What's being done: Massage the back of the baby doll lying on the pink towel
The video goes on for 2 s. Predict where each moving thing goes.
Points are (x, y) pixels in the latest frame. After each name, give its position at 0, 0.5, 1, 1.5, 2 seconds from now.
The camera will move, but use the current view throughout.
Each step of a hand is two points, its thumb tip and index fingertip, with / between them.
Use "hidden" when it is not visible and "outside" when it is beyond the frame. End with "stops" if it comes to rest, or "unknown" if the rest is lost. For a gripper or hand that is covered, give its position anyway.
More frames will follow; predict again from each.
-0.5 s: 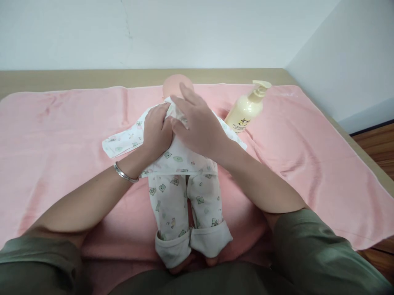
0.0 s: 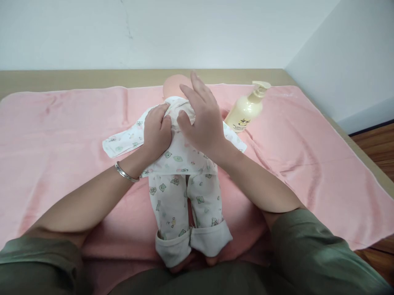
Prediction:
right hand: (181, 113)/(175, 89) (175, 120)/(171, 99) (175, 121)/(176, 101) (201, 84)/(188, 82) unknown

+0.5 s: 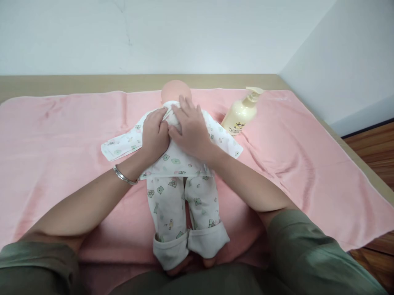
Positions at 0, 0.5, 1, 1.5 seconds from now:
left hand: (165, 121)/(173, 111) (163, 122)/(170, 110) (150, 109)/(154, 99) (209, 65)/(219, 82)
right hand: (173, 124)/(169, 103) (173, 125)/(174, 105) (196, 90)/(185, 88) unknown

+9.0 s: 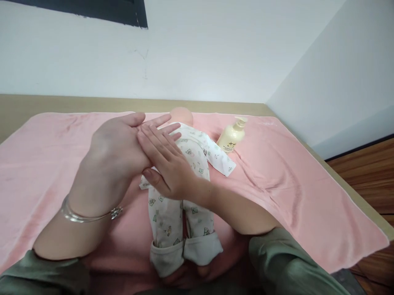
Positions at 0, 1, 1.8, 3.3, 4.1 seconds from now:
left hand: (150, 119)/(169, 114) (167, 134)/(172, 128) (166, 135)/(170, 127) (177, 141)/(180, 145) (176, 137)/(176, 141)
right hand: (141, 169)/(134, 134) (180, 136)/(188, 125) (175, 147)/(178, 132) (184, 134)/(187, 129) (184, 138)/(186, 145)

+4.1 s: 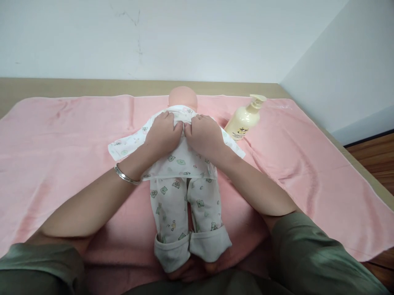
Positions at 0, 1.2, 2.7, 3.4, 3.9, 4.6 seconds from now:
left hand: (178, 123)/(178, 127) (175, 124)/(181, 126) (174, 122)/(178, 123) (173, 119)/(177, 118) (175, 120)/(177, 113) (179, 123)/(183, 123)
right hand: (188, 123)/(189, 132) (187, 127)/(185, 113) (184, 124)/(189, 112) (180, 129)/(181, 114) (182, 121)/(187, 111) (186, 119)/(186, 120)

